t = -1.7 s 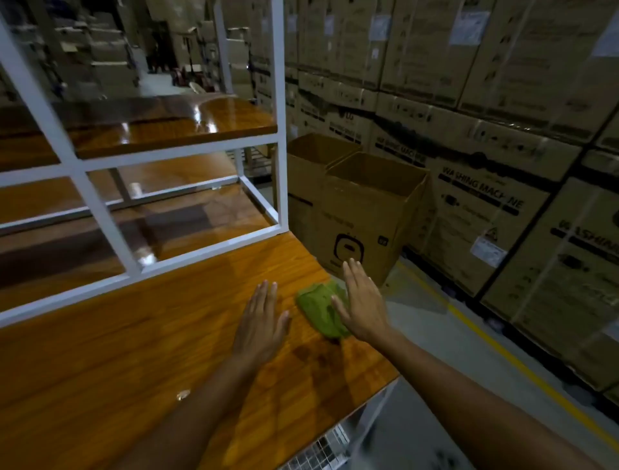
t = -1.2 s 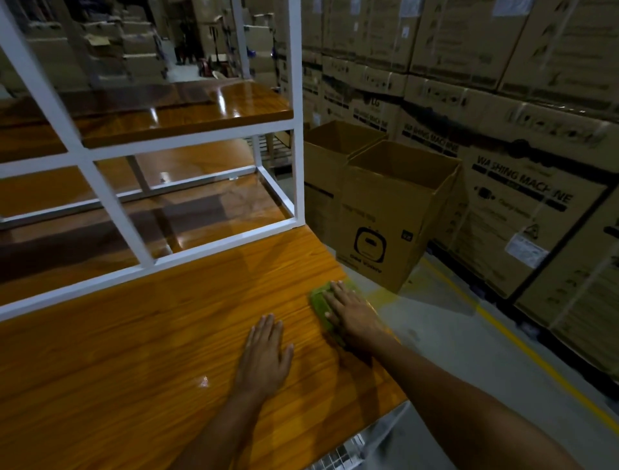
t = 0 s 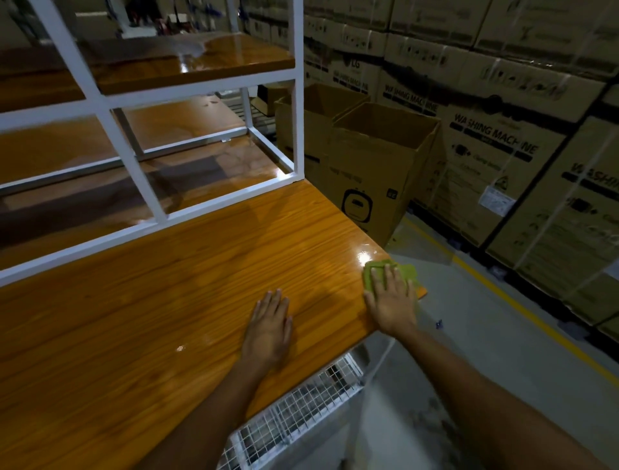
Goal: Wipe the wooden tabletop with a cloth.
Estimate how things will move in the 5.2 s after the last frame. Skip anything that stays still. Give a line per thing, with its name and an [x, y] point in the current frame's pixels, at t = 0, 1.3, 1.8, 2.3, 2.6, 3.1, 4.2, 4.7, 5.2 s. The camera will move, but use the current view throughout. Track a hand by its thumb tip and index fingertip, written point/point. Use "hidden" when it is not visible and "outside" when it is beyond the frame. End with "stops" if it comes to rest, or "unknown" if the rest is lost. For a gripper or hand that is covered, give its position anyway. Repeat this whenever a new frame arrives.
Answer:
green cloth: [390, 283] [376, 267] [371, 250] [321, 257] [321, 233] [325, 216] [312, 193] [298, 196] [276, 211]
left hand: [291, 315]/[285, 299] [287, 283]/[277, 263] [281, 262]/[271, 248] [260, 244]/[258, 232] [255, 237]/[249, 227] [256, 234]/[248, 221] [246, 217]/[233, 210] [238, 218]/[222, 214] [235, 224]/[224, 214]
right hand: [366, 286]/[376, 266] [352, 264]/[359, 247] [347, 253]/[352, 235] [304, 270]/[303, 251] [299, 232]/[312, 219] [304, 215]/[313, 204] [289, 196]/[298, 184] [278, 202]/[284, 188] [256, 222]/[259, 205]

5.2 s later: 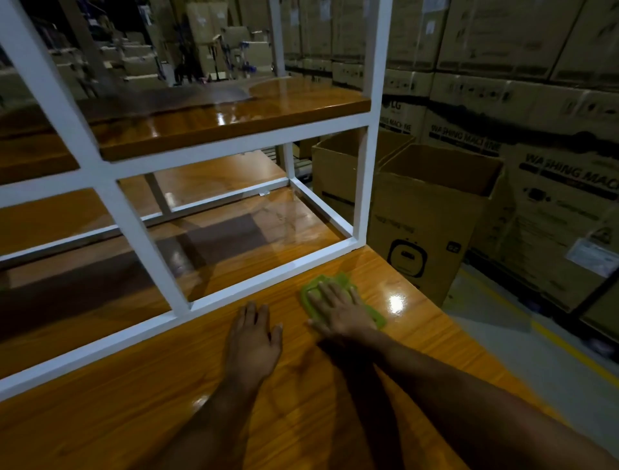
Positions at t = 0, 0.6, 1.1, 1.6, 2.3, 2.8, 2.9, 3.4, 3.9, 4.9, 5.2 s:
green cloth: [339, 302] [318, 310] [338, 293] [336, 304] [296, 309] [299, 319] [297, 318] [289, 346] [242, 440] [240, 469] outside
left hand: [280, 319]/[264, 300] [271, 327]/[263, 323] [258, 345]/[248, 323] [235, 363]/[214, 347] [181, 386]/[163, 373] [187, 386]/[171, 375] [187, 388]/[174, 377] [171, 435]/[171, 396] [161, 465]/[151, 427] outside outside
right hand: [309, 316]/[311, 287] [285, 316]/[289, 292] [308, 294]/[314, 271] [306, 308]/[309, 282] [265, 312]/[273, 287] [266, 326]/[273, 297] [264, 321]/[276, 294] [256, 353]/[261, 322] outside/[209, 410] outside/[203, 438] outside

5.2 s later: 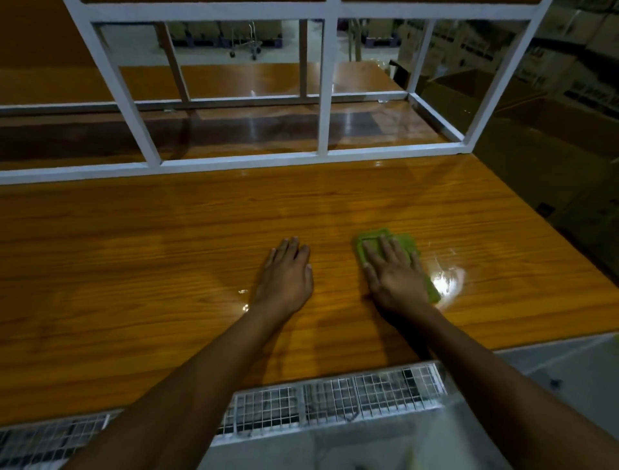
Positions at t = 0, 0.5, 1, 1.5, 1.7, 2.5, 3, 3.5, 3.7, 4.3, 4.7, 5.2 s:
green cloth: [396, 265] [375, 288] [354, 296] [365, 306] [382, 333] [393, 325] [390, 318] [333, 293] [345, 285] [286, 300] [274, 317] [252, 338]
left hand: [309, 262]/[305, 241] [308, 278]/[302, 255] [308, 290]/[301, 272] [310, 302]/[302, 278] [320, 314]/[303, 282] [306, 331]/[301, 295] [267, 316]/[257, 294] [242, 318]/[249, 298] [235, 315]/[231, 303] [194, 321]/[186, 304] [171, 332]/[161, 315] [148, 330]/[146, 323]
right hand: [367, 263]/[367, 239] [348, 291]/[344, 263] [324, 308]/[316, 279] [329, 306]/[335, 275] [354, 343]/[348, 303] [355, 317]/[372, 289] [359, 315]/[371, 281] [303, 288]/[311, 259] [313, 277]/[327, 251] [250, 300]/[261, 267] [239, 324]/[238, 290] [216, 354]/[206, 317]

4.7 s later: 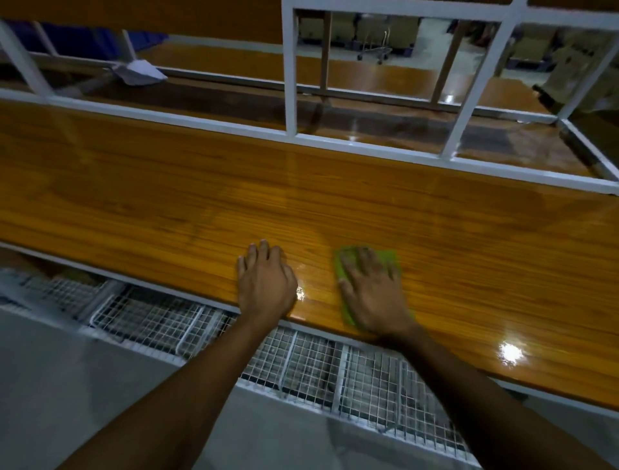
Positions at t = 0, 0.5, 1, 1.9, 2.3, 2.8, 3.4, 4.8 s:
green cloth: [370, 283] [348, 292] [307, 273] [352, 254] [277, 275] [287, 242] [296, 262] [318, 211]
left hand: [283, 264]/[276, 249] [271, 254]/[265, 251] [260, 261]/[260, 255] [238, 259]/[235, 262] [236, 245]/[230, 240] [256, 248]/[254, 222] [267, 247]/[266, 222] [267, 194]/[264, 190]
right hand: [341, 276]/[343, 250] [317, 292]/[314, 262] [275, 282]/[269, 253] [322, 250]/[331, 227] [238, 278]/[239, 248] [257, 237]/[264, 215] [264, 255]/[277, 230] [293, 203]/[300, 189]

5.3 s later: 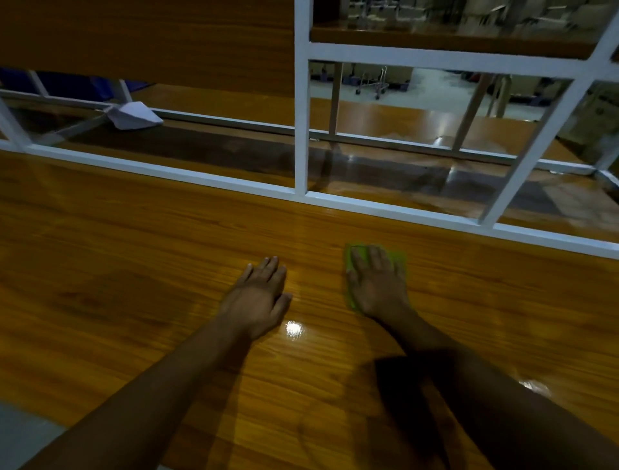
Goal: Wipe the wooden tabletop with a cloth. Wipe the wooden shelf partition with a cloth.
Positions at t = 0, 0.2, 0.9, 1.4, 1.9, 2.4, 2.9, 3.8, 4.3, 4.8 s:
green cloth: [375, 275] [352, 298] [358, 238] [403, 237] [362, 238] [313, 250] [290, 343] [318, 291] [341, 173] outside
left hand: [290, 291]/[284, 261] [298, 276]/[295, 250] [305, 233]/[303, 221] [309, 225]/[304, 212] [305, 227]/[306, 217] [283, 252]/[283, 234] [251, 320]/[256, 298] [283, 278]/[289, 261] unknown
right hand: [349, 269]/[355, 247] [324, 289]/[326, 265] [334, 227]/[345, 213] [379, 226]/[402, 221] [340, 230]/[348, 217] [289, 246]/[291, 229] [251, 342]/[257, 312] [287, 282]/[295, 275] unknown

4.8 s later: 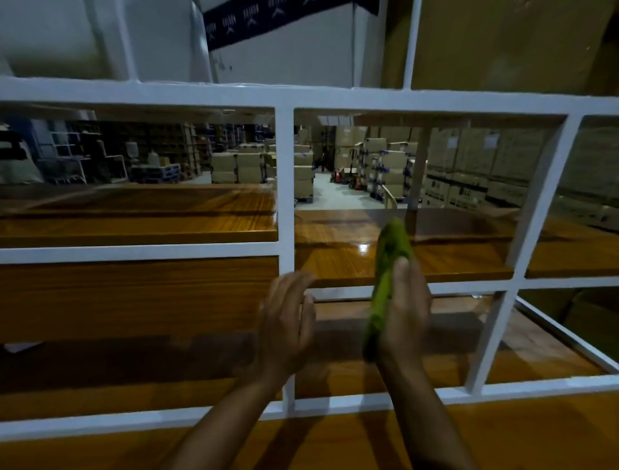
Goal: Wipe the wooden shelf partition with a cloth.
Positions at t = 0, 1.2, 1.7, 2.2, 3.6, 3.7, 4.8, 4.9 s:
green cloth: [387, 283] [357, 269] [393, 274] [399, 277] [410, 267] [431, 261] [459, 264] [463, 265]
left hand: [307, 293]/[312, 275] [315, 295]/[314, 284] [338, 273]/[329, 281] [346, 248]/[340, 268] [361, 249]/[355, 264] [365, 252]/[358, 266] [389, 257]/[383, 263] [391, 257]/[384, 268]
right hand: [401, 257]/[387, 247] [329, 250]/[332, 252] [380, 252]/[377, 263] [388, 262]/[386, 267] [389, 251]/[383, 249] [410, 248]/[408, 243] [437, 248]/[433, 257] [439, 243]/[448, 264]

